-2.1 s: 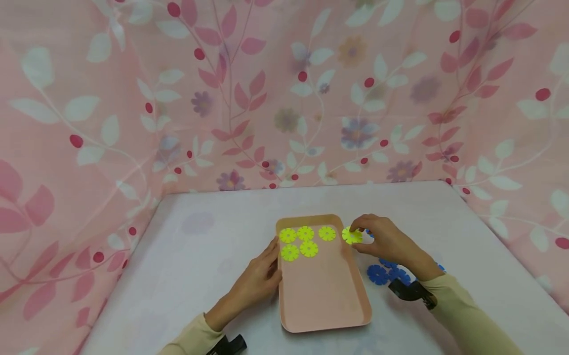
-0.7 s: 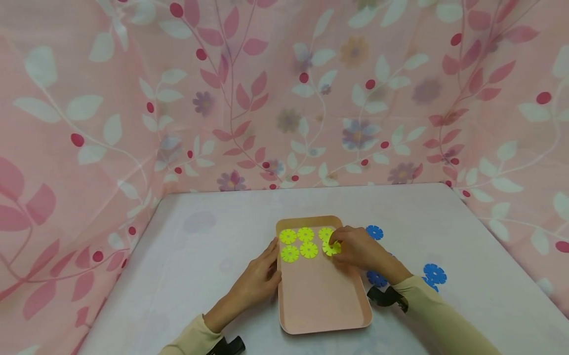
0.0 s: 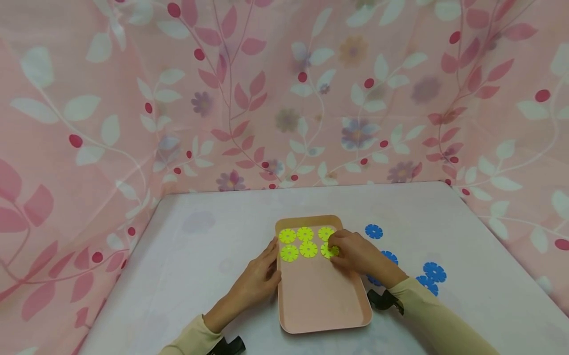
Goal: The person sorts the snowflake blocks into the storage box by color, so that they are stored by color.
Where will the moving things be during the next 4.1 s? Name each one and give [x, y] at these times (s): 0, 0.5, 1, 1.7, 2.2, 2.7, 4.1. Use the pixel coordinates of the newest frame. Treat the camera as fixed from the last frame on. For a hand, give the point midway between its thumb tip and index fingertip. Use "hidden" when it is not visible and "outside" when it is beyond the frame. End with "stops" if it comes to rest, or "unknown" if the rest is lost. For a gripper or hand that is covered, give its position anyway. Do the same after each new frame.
blue snowflake block: [373, 231] [373, 231] [373, 231] [373, 231] [373, 232] [374, 233] [362, 240]
right hand: [328, 258] [328, 257] [332, 251] [358, 238] [371, 234] [371, 235] [357, 245]

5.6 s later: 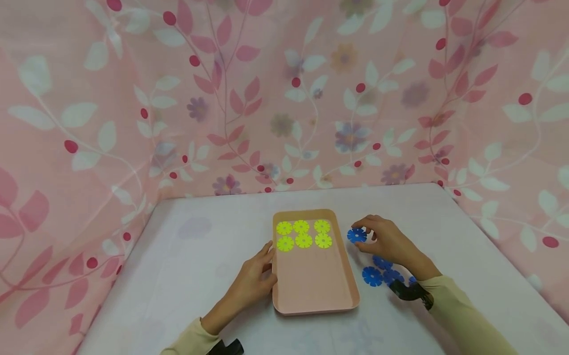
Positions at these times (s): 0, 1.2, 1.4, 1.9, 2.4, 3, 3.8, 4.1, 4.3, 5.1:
blue snowflake block: [357, 236] [329, 254] [322, 261] [308, 274] [300, 288] [295, 297] stops
right hand: [353, 239] [325, 260] [317, 267] [305, 282] [297, 296] [291, 302] [304, 284] [319, 272] [329, 265] [357, 249]

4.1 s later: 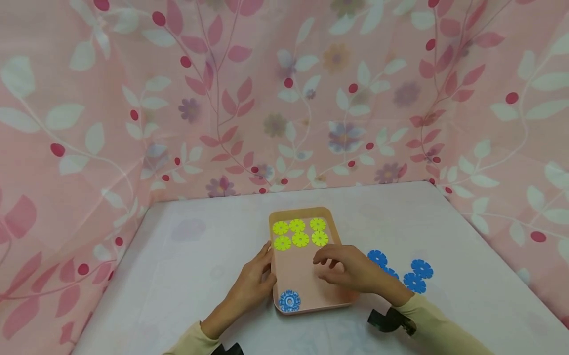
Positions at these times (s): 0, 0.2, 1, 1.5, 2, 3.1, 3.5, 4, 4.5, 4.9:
blue snowflake block: [377, 258] [377, 258] [377, 258] [377, 258] [377, 258] [381, 255] [381, 252] [379, 244] [374, 240] [368, 242]
right hand: [314, 273] [324, 265] [352, 249] [369, 247] [379, 262] [377, 265] [377, 259] [376, 251] [371, 248] [365, 250]

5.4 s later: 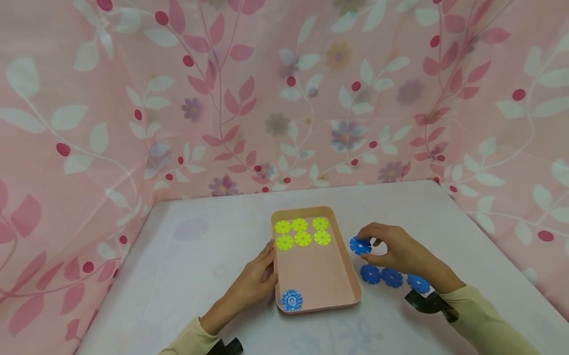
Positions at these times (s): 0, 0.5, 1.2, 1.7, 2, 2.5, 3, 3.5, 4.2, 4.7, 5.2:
blue snowflake block: [360, 246] [348, 252] [336, 259] [329, 270] [324, 275] [319, 283] [315, 290] [315, 298] stops
right hand: [358, 252] [346, 258] [335, 267] [327, 278] [322, 284] [314, 288] [312, 295] [313, 299] [339, 267] [366, 264] [365, 279]

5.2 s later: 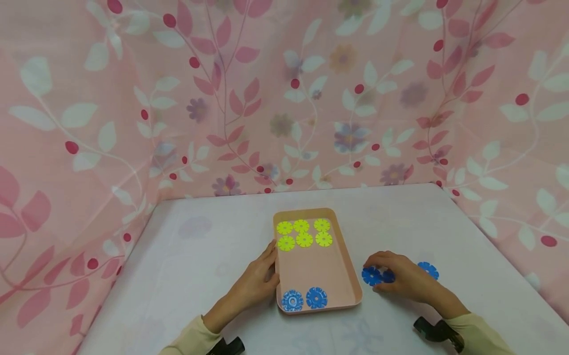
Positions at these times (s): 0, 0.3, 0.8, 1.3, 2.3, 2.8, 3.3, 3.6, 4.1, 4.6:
blue snowflake block: [372, 276] [373, 277] [374, 277] [375, 275] [353, 265] [345, 277] [340, 285] [339, 289] [341, 293] [341, 293]
right hand: [366, 281] [365, 283] [368, 285] [371, 281] [350, 274] [341, 285] [336, 293] [336, 296] [338, 298] [343, 277]

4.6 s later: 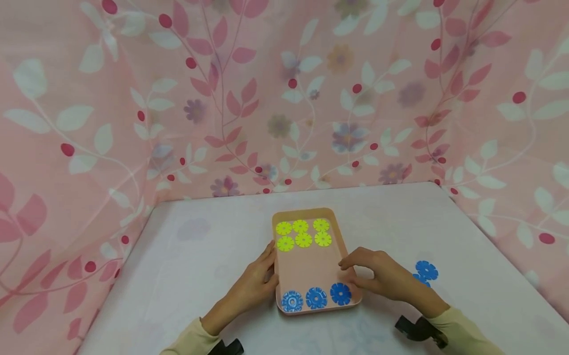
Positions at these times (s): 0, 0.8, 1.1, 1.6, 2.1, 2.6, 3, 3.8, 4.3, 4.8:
blue snowflake block: [421, 280] [421, 280] [421, 280] [417, 281] [422, 283] [422, 284] [420, 282] [411, 265] [385, 248] [355, 245]
right hand: [343, 277] [389, 269] [398, 273] [397, 289] [411, 289] [419, 290] [416, 288] [403, 271] [378, 255] [350, 251]

